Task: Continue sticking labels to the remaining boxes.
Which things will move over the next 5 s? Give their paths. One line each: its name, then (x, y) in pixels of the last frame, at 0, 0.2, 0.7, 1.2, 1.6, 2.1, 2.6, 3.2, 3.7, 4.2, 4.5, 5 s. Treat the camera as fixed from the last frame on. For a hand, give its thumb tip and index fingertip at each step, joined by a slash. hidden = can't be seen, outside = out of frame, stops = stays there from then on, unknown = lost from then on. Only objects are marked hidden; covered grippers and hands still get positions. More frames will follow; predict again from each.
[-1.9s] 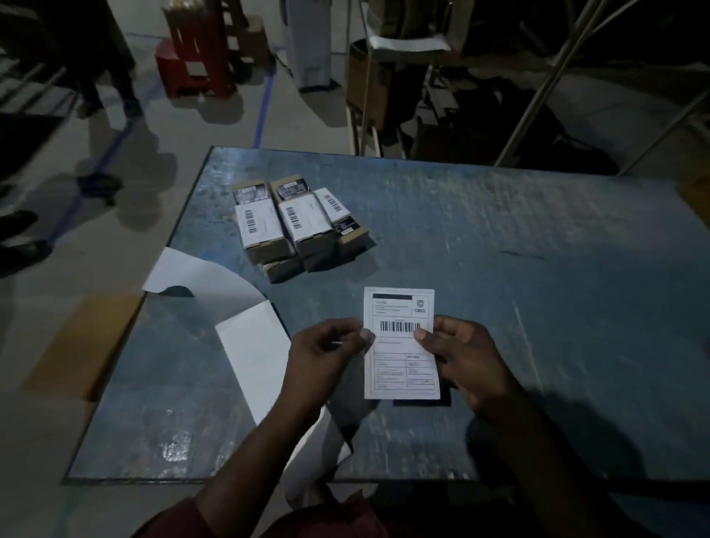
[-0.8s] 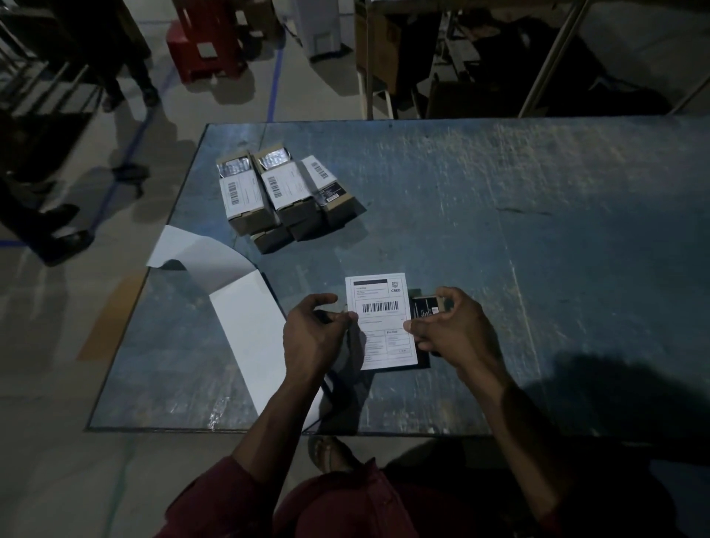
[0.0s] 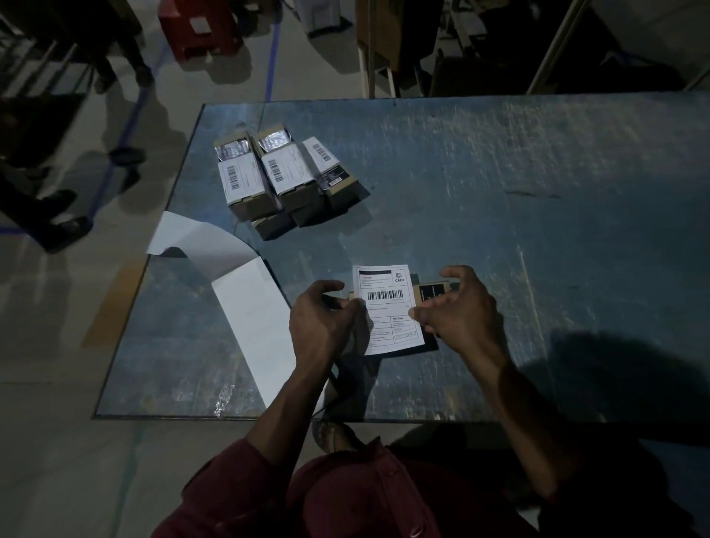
white shipping label: (387, 310) (387, 311) (386, 313) (389, 304) (378, 278) (377, 283) (382, 287) (385, 289) (383, 294) (377, 282) (375, 288) (388, 289)
small brown cardboard box: (410, 301) (410, 301) (403, 298) (406, 296) (405, 270) (400, 278) (407, 282) (400, 282) (400, 284) (401, 272) (400, 289) (405, 308)
left hand: (357, 297)/(339, 284) (359, 300)/(334, 285) (367, 310)/(340, 279) (372, 280)/(367, 292) (372, 278)/(360, 257) (375, 286)/(361, 245) (374, 287)/(367, 240) (363, 252)/(360, 231) (341, 257)/(357, 236) (334, 255)/(351, 251) (340, 270)/(356, 284) (386, 320)/(352, 331)
right hand: (414, 312)/(443, 272) (414, 312)/(432, 285) (397, 310)/(415, 282) (413, 280)/(431, 268) (405, 272)/(425, 240) (393, 284)/(405, 237) (393, 278)/(407, 235) (385, 261)/(407, 228) (393, 257)/(403, 231) (419, 290)/(412, 249) (425, 318)/(408, 268) (435, 312)/(418, 293)

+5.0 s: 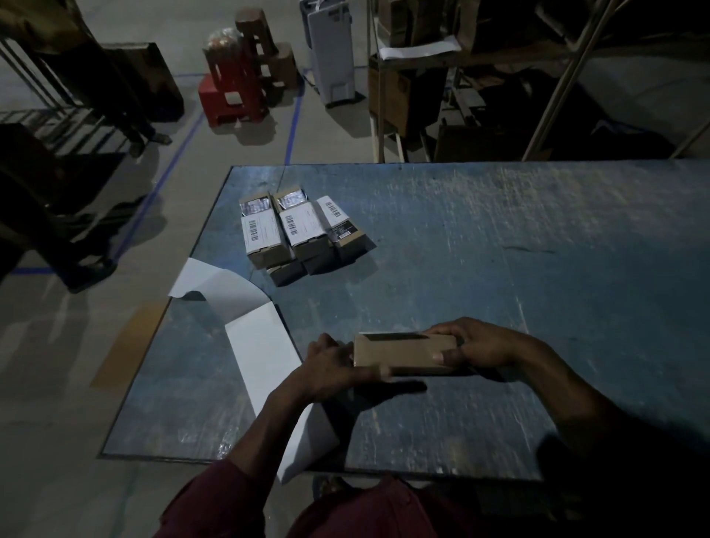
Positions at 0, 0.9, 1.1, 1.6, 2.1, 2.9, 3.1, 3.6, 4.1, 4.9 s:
white shipping label: (390, 335) (389, 341) (391, 340) (390, 338) (387, 348) (343, 288) (343, 269) (347, 208) (334, 209) (336, 207)
small brown cardboard box: (405, 353) (396, 349) (397, 348) (392, 347) (395, 354) (350, 284) (348, 263) (345, 205) (332, 208) (335, 210)
left hand: (388, 365)/(355, 376) (372, 361)/(379, 337) (376, 365)/(379, 349) (376, 366)/(381, 339) (381, 365)/(367, 320) (357, 313)/(323, 283) (365, 297)/(320, 266) (258, 226)/(226, 228) (256, 223)/(269, 234) (573, 299)/(568, 289)
right hand: (436, 359)/(420, 340) (421, 365)/(395, 328) (429, 366)/(404, 341) (426, 360)/(399, 341) (412, 373)/(422, 370) (391, 265)/(390, 284) (355, 262)/(360, 262) (353, 199)/(352, 197) (340, 197)/(336, 203) outside

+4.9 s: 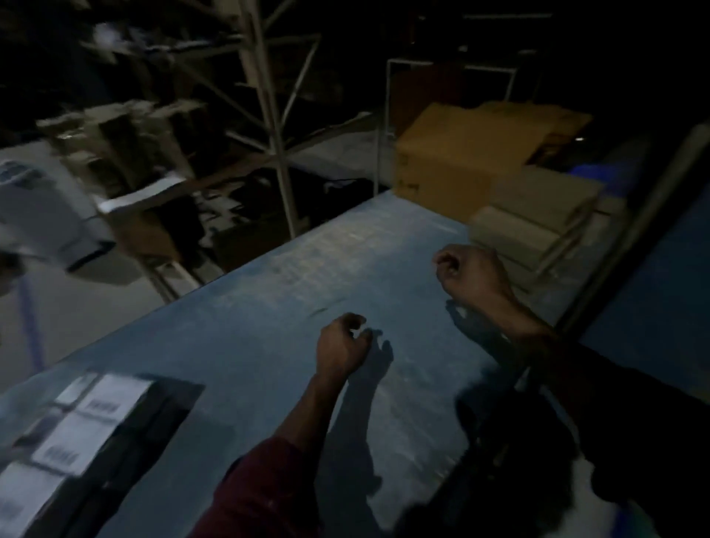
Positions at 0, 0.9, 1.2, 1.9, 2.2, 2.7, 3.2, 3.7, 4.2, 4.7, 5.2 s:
small brown cardboard box: (513, 234) (518, 230) (520, 230) (368, 398) (277, 472) (225, 511) outside stops
left hand: (370, 331)/(364, 324) (427, 360)/(403, 352) (426, 360)/(404, 349) (301, 451)/(278, 405) (254, 513)/(230, 465) (243, 536)/(209, 495) outside outside outside outside outside
right hand: (445, 265)/(435, 272) (538, 279)/(532, 240) (535, 270)/(534, 237) (391, 370)/(387, 372) (305, 402)/(316, 417) (280, 417)/(276, 418) outside outside outside outside outside

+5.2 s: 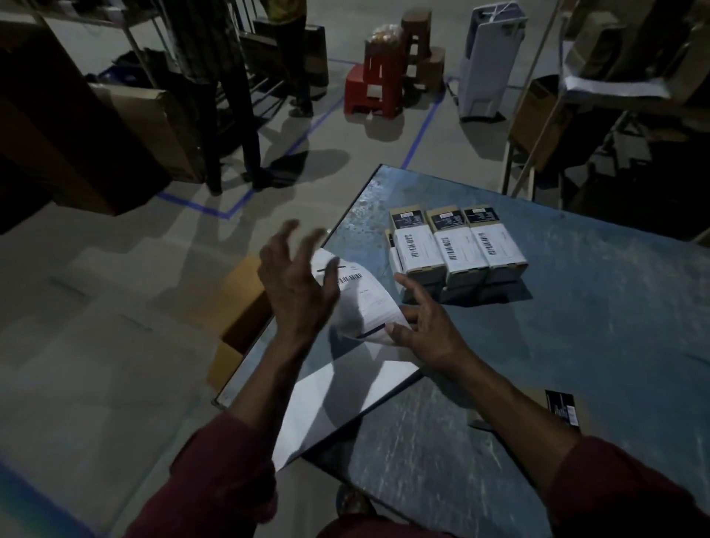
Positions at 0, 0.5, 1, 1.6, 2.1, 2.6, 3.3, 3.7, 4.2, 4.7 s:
white strip of labels on backing paper: (357, 346) (361, 362) (361, 372) (362, 371) (346, 370) (341, 370) (353, 356) stops
white shipping label: (361, 295) (354, 291) (367, 301) (379, 304) (329, 286) (248, 206) (488, 348) (535, 404) (524, 429) (522, 412)
left hand: (332, 258)/(316, 231) (379, 322)/(374, 302) (377, 323)/(376, 318) (387, 320)/(381, 319) (320, 260)/(316, 267) (206, 168)/(203, 176) (496, 438)/(507, 409) (502, 396)/(498, 396) (493, 420)/(496, 424) (491, 390)/(491, 405)
right hand: (385, 329)/(394, 277) (386, 320)/(416, 269) (385, 330)/(413, 271) (392, 330)/(410, 266) (382, 334)/(402, 279) (372, 332)/(381, 287) (502, 354)/(490, 345) (552, 395)/(533, 385) (560, 451)/(571, 427) (554, 432)/(575, 419)

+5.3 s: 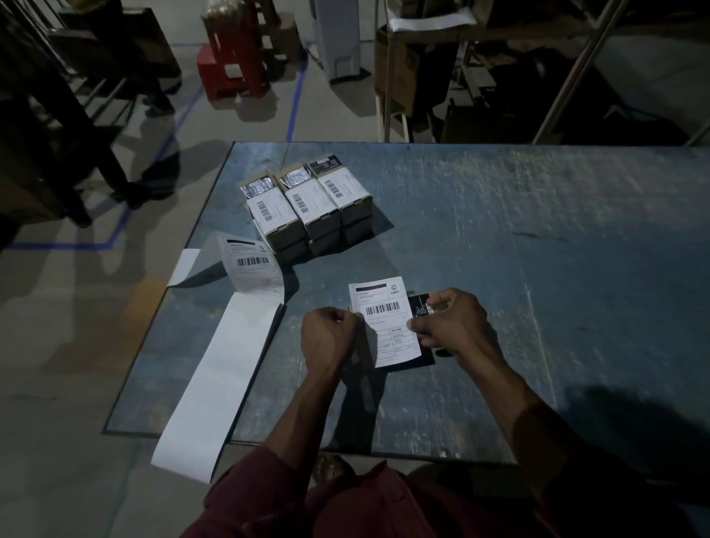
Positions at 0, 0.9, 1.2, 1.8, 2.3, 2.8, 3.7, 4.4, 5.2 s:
small brown cardboard box: (415, 317) (415, 317) (415, 317) (396, 320) (401, 320) (405, 319) (399, 289) (404, 291) (393, 282)
white shipping label: (385, 322) (384, 323) (385, 323) (386, 327) (383, 318) (388, 314) (379, 276) (385, 281) (367, 286)
left hand: (354, 318)/(356, 334) (354, 317)/(349, 338) (369, 326)/(358, 297) (363, 338)/(363, 313) (389, 368)/(365, 313) (373, 335)/(373, 287) (371, 307)/(362, 267) (378, 306)/(378, 278) (372, 311)/(340, 264)
right hand: (409, 327)/(428, 307) (410, 329)/(438, 318) (404, 328)/(420, 313) (414, 310)/(410, 282) (403, 331)/(407, 287) (426, 335)/(399, 272) (421, 309)/(388, 262) (415, 311)/(378, 276) (410, 316)/(395, 234)

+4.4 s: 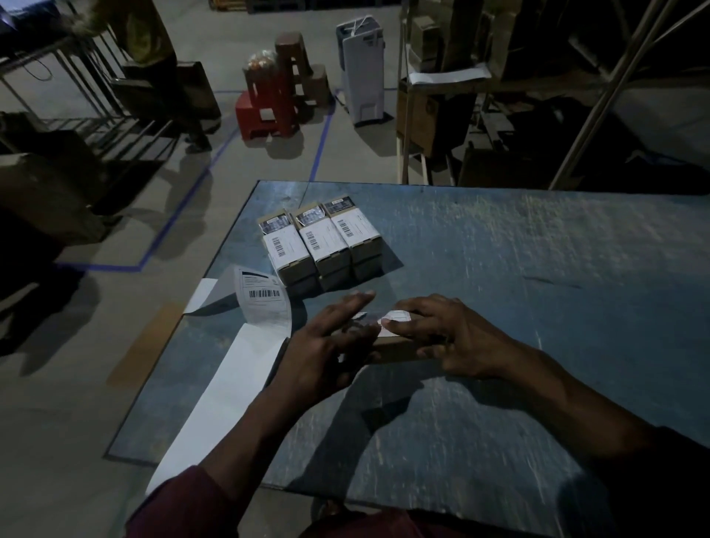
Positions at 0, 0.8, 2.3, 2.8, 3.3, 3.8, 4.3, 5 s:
small brown cardboard box: (397, 337) (389, 328) (377, 367) (386, 383) (381, 383) (364, 361) (354, 233) (338, 206)
white shipping label: (387, 323) (369, 326) (362, 364) (367, 377) (366, 384) (350, 358) (342, 219) (329, 195)
left hand: (378, 347)/(380, 320) (371, 353)/(344, 303) (357, 371)/(353, 310) (377, 368)/(360, 328) (345, 346)/(349, 325) (316, 315)/(334, 309) (258, 225)/(276, 238) (279, 252)/(287, 251)
right hand: (417, 354)/(380, 317) (411, 359)/(396, 277) (385, 376)/(388, 316) (386, 391)/(396, 326) (375, 362)/(390, 323) (366, 393)/(363, 319) (351, 259)/(382, 211) (331, 208)/(367, 191)

